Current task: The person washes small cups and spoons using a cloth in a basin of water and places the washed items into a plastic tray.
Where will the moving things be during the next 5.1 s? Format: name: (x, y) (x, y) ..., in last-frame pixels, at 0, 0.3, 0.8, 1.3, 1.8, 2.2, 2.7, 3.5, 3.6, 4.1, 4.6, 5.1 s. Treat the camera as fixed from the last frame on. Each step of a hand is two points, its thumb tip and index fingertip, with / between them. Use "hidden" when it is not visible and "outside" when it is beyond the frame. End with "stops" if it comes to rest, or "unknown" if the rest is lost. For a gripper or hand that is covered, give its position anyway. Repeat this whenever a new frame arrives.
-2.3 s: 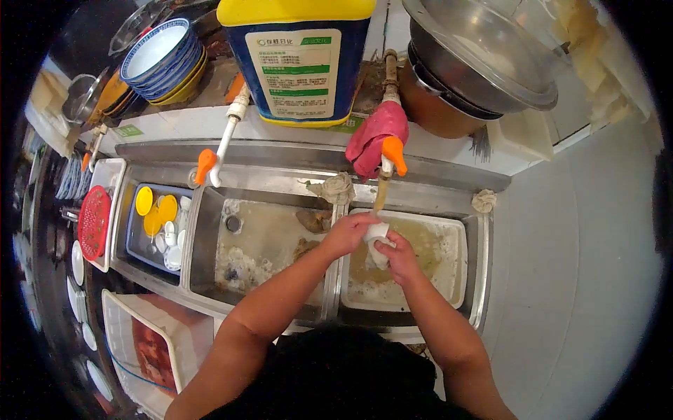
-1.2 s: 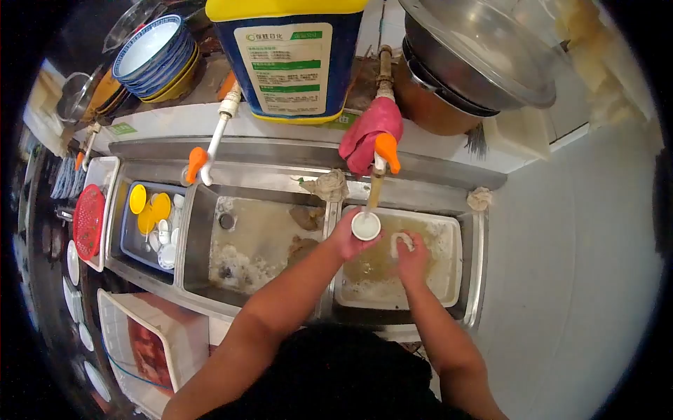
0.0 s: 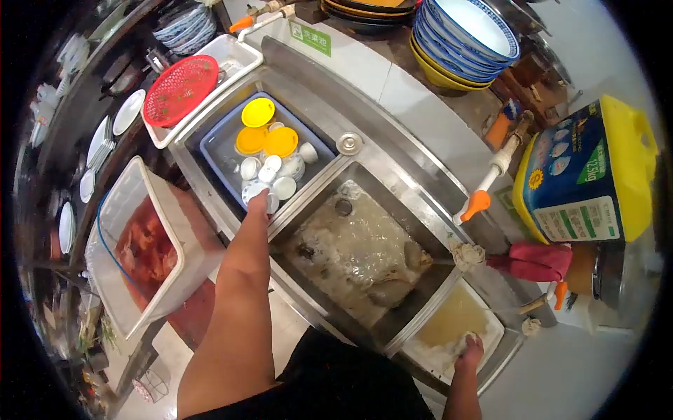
off-white dishcloth: (463, 344) (462, 348) (494, 366) (484, 398) (475, 401) (472, 401) (473, 380) (489, 300) (470, 294) (476, 307) (469, 302) (478, 313)
metal ladle: hidden hidden hidden hidden hidden (457, 365) (486, 333) (490, 319) (483, 309) (472, 320) (493, 304) (485, 312)
left hand: (267, 187)/(268, 193) (299, 184)/(298, 185) (438, 312)/(439, 307) (443, 322)/(443, 316) (454, 347)/(456, 335) (458, 355)/(455, 352) (464, 335)/(463, 332) (467, 329)/(452, 330) (466, 328)/(452, 330) (446, 329)/(437, 326) (469, 329)/(463, 332) (471, 314)/(461, 312)
right hand: (469, 338)/(472, 330) (468, 342)/(469, 336) (510, 366)/(507, 355) (494, 400)/(491, 392) (484, 401)/(480, 395) (481, 400)/(477, 395) (477, 383)/(477, 375) (494, 294)/(492, 292) (485, 295)/(477, 290) (483, 306)/(487, 298) (481, 300)/(475, 297) (481, 311)/(478, 305)

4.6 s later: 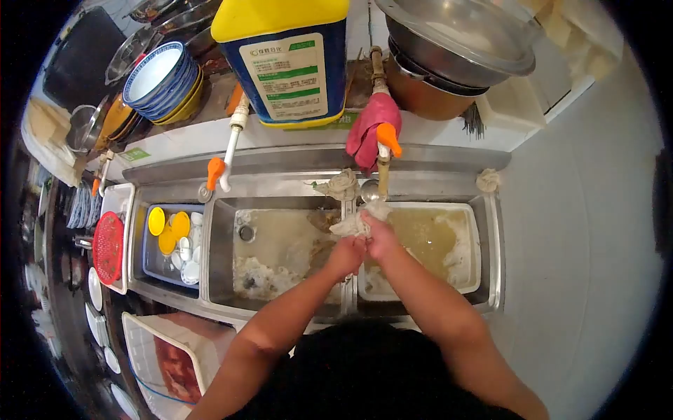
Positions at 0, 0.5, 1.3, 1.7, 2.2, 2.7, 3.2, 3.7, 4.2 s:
off-white dishcloth: (357, 220) (376, 222) (343, 262) (372, 265) (454, 273) (486, 291) (483, 287) (454, 240) (376, 209)
metal ladle: (366, 206) (375, 217) (235, 242) (195, 246) (198, 209) stops
small white bowl: hidden hidden hidden hidden hidden hidden hidden (424, 239) (370, 228)
left hand: (365, 245)/(364, 251) (357, 231)/(354, 235) (246, 247)/(257, 249) (215, 250)/(215, 247) (388, 250)/(384, 237) (442, 239)/(439, 228) (452, 253)/(448, 242) (421, 226)/(433, 230) (361, 217)/(370, 214)
right hand: (366, 210)/(362, 212) (374, 219)/(371, 216) (338, 269)/(338, 260) (367, 265)/(368, 259) (459, 270)/(452, 264) (503, 282)/(493, 282) (497, 277)/(488, 278) (467, 227)/(456, 224) (374, 196)/(365, 202)

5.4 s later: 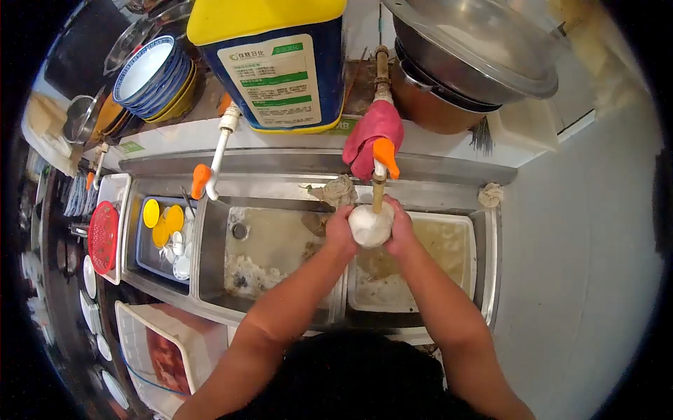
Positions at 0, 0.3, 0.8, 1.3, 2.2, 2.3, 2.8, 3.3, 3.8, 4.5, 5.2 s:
off-white dishcloth: (373, 223) (369, 230) (364, 236) (373, 234) (367, 235) (369, 230) (359, 246) (389, 249) (376, 267) (379, 274) (467, 302)
small white bowl: (370, 226) (367, 229) (361, 233) (367, 237) (364, 219) (364, 233) (368, 226) (364, 222) (268, 242) (175, 266) hidden
left hand: (353, 207)/(365, 207) (361, 217)/(371, 224) (363, 216)/(370, 216) (368, 222)/(376, 221) (365, 212)/(363, 204) (363, 214)/(370, 212) (363, 221)/(372, 222) (370, 230)/(360, 206) (258, 244)/(264, 240) (182, 266)/(182, 268) (409, 259)/(411, 242)
right hand: (380, 201)/(371, 204) (363, 241)/(362, 229) (368, 253)/(357, 237) (373, 255)/(365, 241) (365, 253)/(360, 235) (372, 253)/(365, 237) (367, 258)/(358, 243) (383, 259)/(388, 244) (371, 274)/(374, 261) (373, 280)/(377, 269) (482, 293)/(470, 286)

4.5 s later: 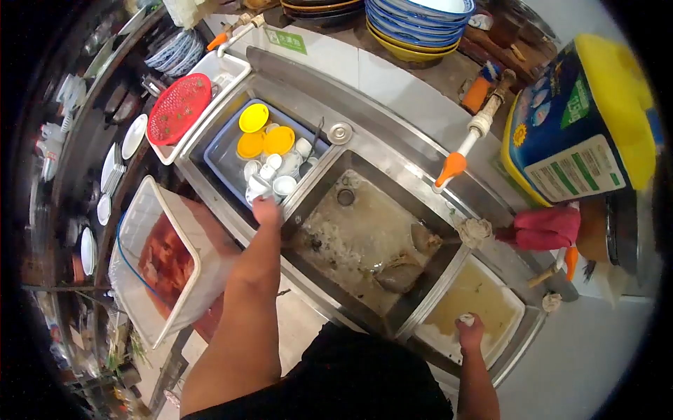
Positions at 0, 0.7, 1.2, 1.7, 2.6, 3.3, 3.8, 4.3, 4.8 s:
off-white dishcloth: (466, 320) (497, 374) (488, 386) (486, 380) (501, 287) (480, 266) (488, 268) (494, 280) (486, 279)
white ceramic spoons: hidden hidden hidden (470, 341) (490, 276) (498, 260) (493, 281) (496, 268) (498, 259)
left hand: (268, 198)/(264, 197) (478, 316)/(487, 304) (472, 346)/(471, 339) (464, 341)/(465, 337) (497, 267)/(498, 265) (485, 289)/(477, 284) (487, 302)/(481, 301) (503, 272)/(495, 272) (509, 263)/(503, 264)
right hand: (458, 323)/(465, 315) (510, 372)/(504, 363) (496, 388)/(491, 381) (493, 380)/(490, 373) (503, 284)/(504, 276) (496, 260)/(486, 259) (506, 265)/(496, 264) (492, 280)/(495, 277) (488, 279)/(489, 277)

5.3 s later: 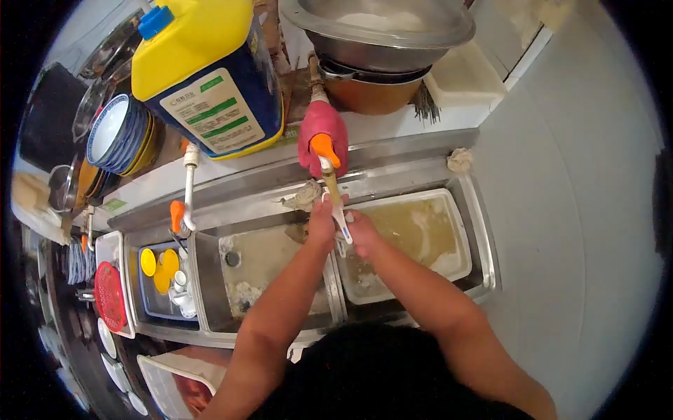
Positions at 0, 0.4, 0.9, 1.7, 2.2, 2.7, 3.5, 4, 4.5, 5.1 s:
off-white dishcloth: (345, 239) (340, 227) (336, 219) (341, 221) (338, 219) (338, 258) (350, 270) (376, 271) (453, 277) (478, 275)
white ceramic spoons: (339, 215) (310, 228) (309, 233) (328, 233) (317, 209) (322, 219) (186, 290) hidden hidden hidden
left hand: (324, 195)/(336, 198) (320, 227)/(317, 225) (316, 246)/(312, 240) (341, 238)/(336, 236) (331, 212)/(324, 207) (326, 218)/(321, 212) (188, 290)/(184, 289) (204, 270)/(197, 267) (375, 235)/(369, 223) (423, 241)/(418, 239)
right hand: (332, 222)/(332, 217) (338, 209)/(340, 212) (340, 227)/(340, 213) (345, 206)/(344, 209) (334, 218)/(341, 216) (329, 251)/(332, 245) (341, 261)/(346, 257) (373, 262)/(371, 258) (461, 264)/(451, 262) (488, 270)/(478, 268)

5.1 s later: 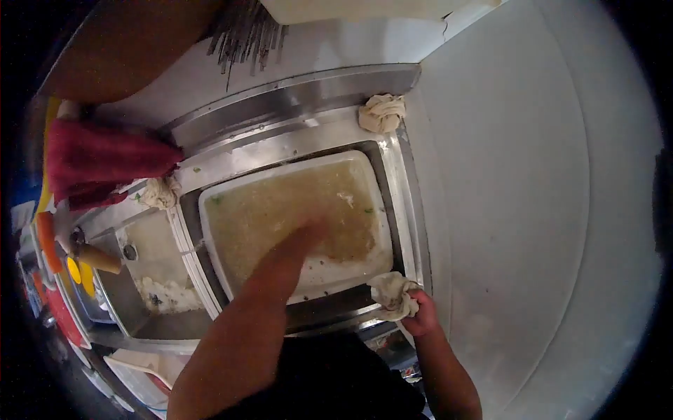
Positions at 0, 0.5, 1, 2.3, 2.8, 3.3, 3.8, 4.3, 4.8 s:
off-white dishcloth: (394, 295) (379, 299) (375, 302) (368, 299) (315, 301) (165, 252) (171, 227) (152, 248) (185, 245)
white ceramic spoons: hidden hidden hidden (289, 249) (235, 241) (138, 244) (166, 250) (160, 256) (153, 226)
left hand: (331, 220)/(327, 213) (274, 238)/(269, 232) (259, 250)/(255, 242) (281, 251)/(280, 245) (222, 237)/(211, 222) (135, 250)/(137, 250) (161, 274)/(163, 272) (166, 290)/(168, 283) (149, 237)/(154, 233)
right hand: (410, 291)/(397, 283) (395, 292)/(382, 285) (389, 297)/(377, 287) (383, 292)/(371, 282) (325, 286)/(311, 281) (161, 260)/(161, 239) (167, 224)/(180, 226) (153, 232)/(162, 232) (178, 234)/(186, 232)

